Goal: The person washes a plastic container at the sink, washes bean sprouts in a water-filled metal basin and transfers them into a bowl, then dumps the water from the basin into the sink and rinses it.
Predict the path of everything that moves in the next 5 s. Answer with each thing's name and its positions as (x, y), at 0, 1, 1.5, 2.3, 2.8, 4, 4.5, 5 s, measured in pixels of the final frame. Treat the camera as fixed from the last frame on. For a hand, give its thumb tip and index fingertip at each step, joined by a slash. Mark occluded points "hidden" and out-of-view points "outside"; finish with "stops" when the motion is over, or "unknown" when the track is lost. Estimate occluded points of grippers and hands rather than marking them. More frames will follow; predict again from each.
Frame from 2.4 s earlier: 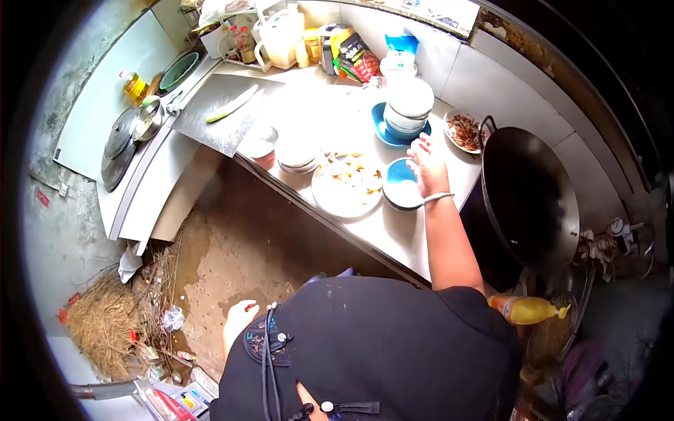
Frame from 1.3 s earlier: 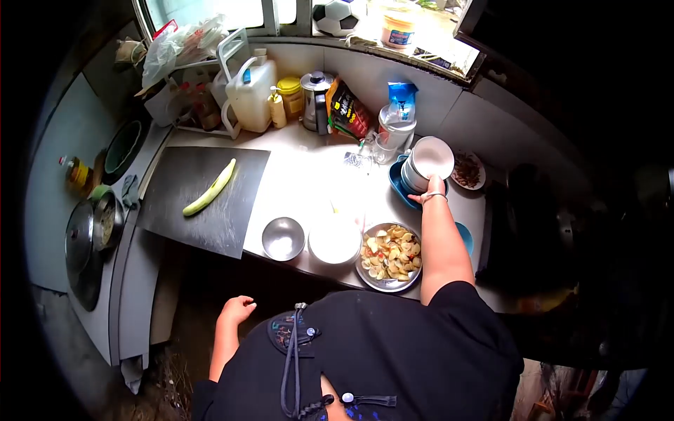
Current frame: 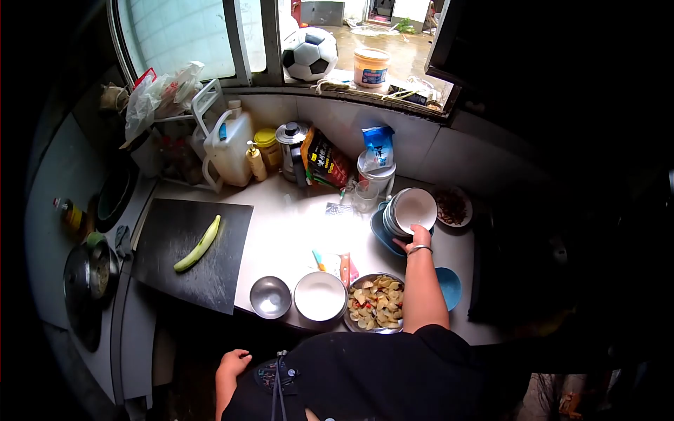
stack of white and blue bowls: (411, 213) (410, 213) (410, 213) (386, 192) (288, 215) (286, 224) stops
teal plastic container: (389, 233) (389, 233) (389, 233) (389, 233) (389, 233) (399, 228) (416, 223) (426, 330)
left hand: (251, 357)/(247, 353) (276, 221)/(272, 211) (401, 235)/(387, 203) (382, 216)/(359, 179) (296, 239)/(287, 224) (253, 265)/(246, 249) (211, 316)/(206, 307) (218, 359)/(215, 350)
right hand: (411, 224)/(412, 221) (436, 220)/(417, 215) (429, 220)/(412, 216) (413, 191)/(403, 183) (317, 210)/(306, 214) (432, 229)/(440, 223) (461, 238)/(465, 220) (471, 364)/(482, 341)

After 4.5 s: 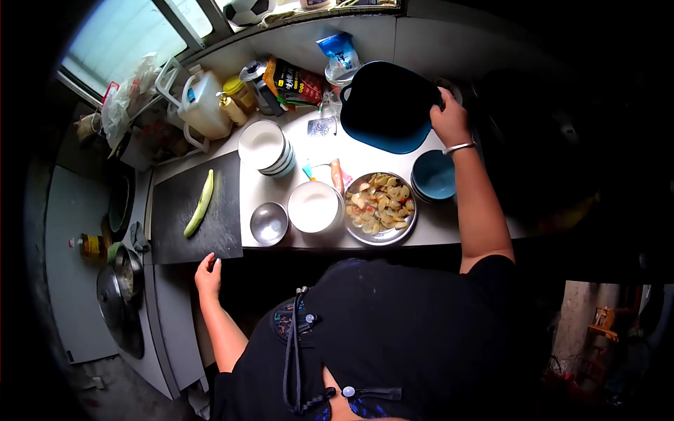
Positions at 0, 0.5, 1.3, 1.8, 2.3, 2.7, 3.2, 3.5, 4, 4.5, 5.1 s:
teal plastic container: (390, 107) (420, 237) (561, 349) (576, 348) (608, 290) (618, 198) (594, 144) (605, 155) (588, 151) (584, 147) (584, 143)
white plastic tap handle: hidden hidden hidden hidden (575, 124) (575, 124) (575, 124) (575, 124) (581, 128) (579, 126) (587, 131)
left hand: (217, 261)/(212, 254) (233, 303)/(229, 295) (507, 289)/(510, 281) (588, 325)/(588, 310) (617, 270)/(611, 263) (616, 178)/(607, 169) (582, 139)/(584, 125) (603, 151)/(595, 135) (584, 155)/(573, 140) (579, 151)/(567, 139) (578, 150)/(567, 137)
right hand: (437, 106)/(437, 88) (478, 243)/(485, 212) (568, 366)/(573, 358) (581, 363)/(585, 356) (615, 304)/(617, 298) (622, 265)/(619, 260) (610, 206)/(609, 203) (611, 177)/(608, 173) (593, 138)/(591, 129) (586, 132)/(585, 128) (597, 150)/(596, 139)

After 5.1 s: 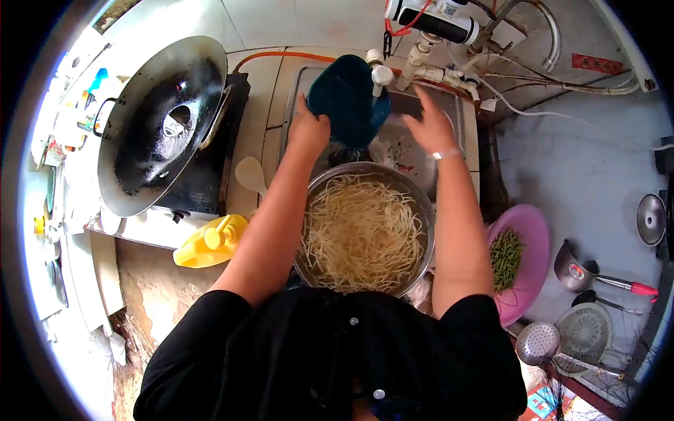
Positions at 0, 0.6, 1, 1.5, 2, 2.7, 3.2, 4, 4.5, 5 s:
teal plastic container: (348, 102) (356, 117) (353, 117) (351, 111) (352, 115) (352, 111) (322, 84) (346, 60) (343, 101) (342, 108)
steel wool scourer: hidden (443, 223) (424, 152) (345, 139) (354, 139) (393, 138) (423, 138) (446, 230) hidden hidden
left hand: (322, 118)/(297, 97) (323, 129)/(307, 109) (322, 127)/(305, 105) (325, 126)/(310, 103) (326, 128)/(312, 103) (326, 125)/(315, 99) (293, 116)/(284, 83) (280, 90)/(258, 61) (273, 114)/(250, 90) (273, 117)/(247, 92)
right hand: (407, 116)/(416, 91) (444, 225)/(449, 216) (428, 157)/(437, 146) (351, 148)/(344, 136) (360, 140)/(355, 139) (356, 139)/(357, 138) (422, 146)/(430, 134) (451, 238)/(458, 224) (413, 124)/(411, 104) (377, 80)/(374, 70)

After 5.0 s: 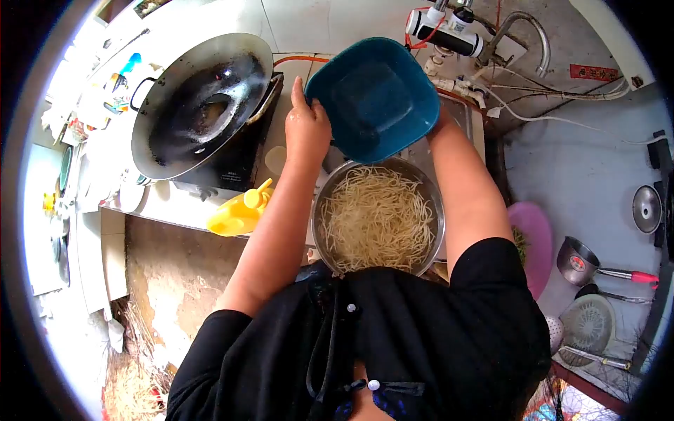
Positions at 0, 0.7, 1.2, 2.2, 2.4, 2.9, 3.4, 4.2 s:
teal plastic container: (373, 100) (379, 110) (388, 118) (389, 133) (389, 132) (403, 132) (340, 93) (319, 82)
left hand: (317, 102)/(296, 80) (326, 107)/(311, 86) (347, 108)/(322, 78) (411, 172)/(414, 159) (401, 157)/(401, 152) (370, 107)/(369, 85) (279, 55)/(271, 61) (255, 61)/(250, 59)
right hand: (398, 85)/(395, 77) (452, 111)/(428, 110) (446, 143)/(439, 120) (450, 145)/(443, 128) (449, 142)/(441, 126) (461, 148)/(445, 140) (367, 161)/(353, 160) (255, 188)/(268, 194)

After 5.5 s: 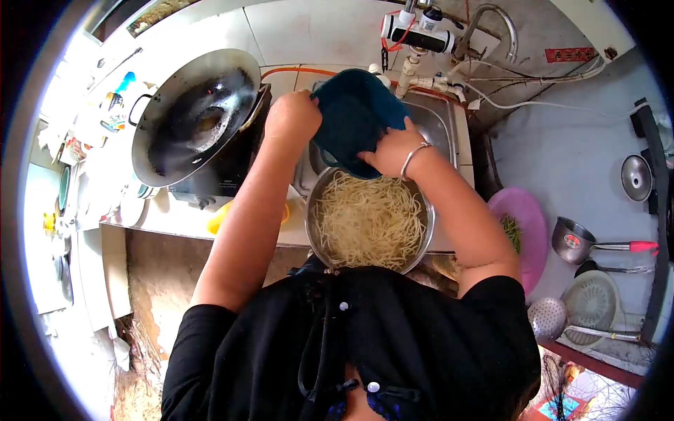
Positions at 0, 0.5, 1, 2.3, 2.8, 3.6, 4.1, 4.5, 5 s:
teal plastic container: (357, 120) (371, 119) (367, 128) (373, 118) (378, 123) (377, 123) (373, 118) (372, 122) (343, 121)
left hand: (314, 98)/(305, 100) (329, 104)/(323, 106) (327, 137)/(323, 145) (344, 127)/(343, 126) (348, 130)/(347, 130) (347, 125)/(346, 123) (341, 122)/(341, 121) (342, 125)/(342, 119) (321, 136)/(308, 127)
right hand: (367, 161)/(383, 145) (379, 153)/(391, 126) (369, 156)/(384, 150) (370, 134)/(374, 127) (373, 147)/(378, 133) (390, 101)/(395, 92) (388, 87)/(387, 79) (380, 86)/(388, 79) (350, 132)/(357, 129)

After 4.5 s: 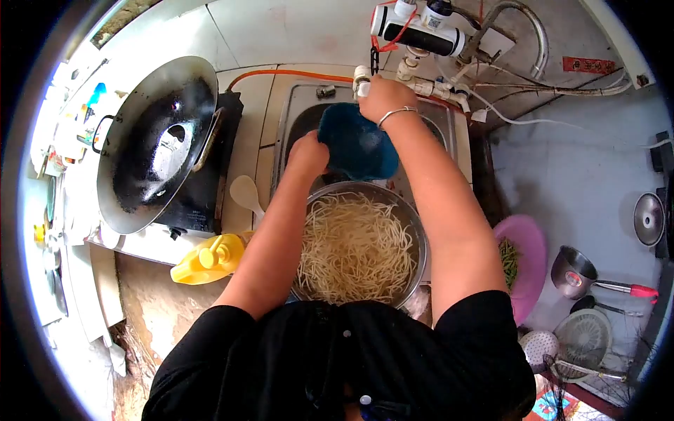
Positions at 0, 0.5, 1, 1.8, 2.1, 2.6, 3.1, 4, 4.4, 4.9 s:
teal plastic container: (357, 142) (323, 138) (336, 140) (405, 159) (409, 164) (405, 146) (415, 154) (414, 158) (414, 171) (415, 166)
left hand: (320, 147)/(320, 138) (298, 155)/(283, 145) (291, 140)/(293, 127) (363, 150)/(362, 139) (363, 149)/(365, 139) (362, 142)/(362, 130) (373, 155)/(373, 141) (371, 157)/(374, 141) (376, 163)/(382, 146) (376, 165)/(377, 151)
right hand: (367, 98)/(378, 88) (330, 155)/(339, 149) (353, 153)/(353, 145) (417, 159)/(408, 143) (463, 155)/(461, 141) (436, 232)/(447, 216) (415, 169)/(409, 154) (427, 161)/(421, 158) (424, 176)/(425, 175) (418, 177)/(415, 168)

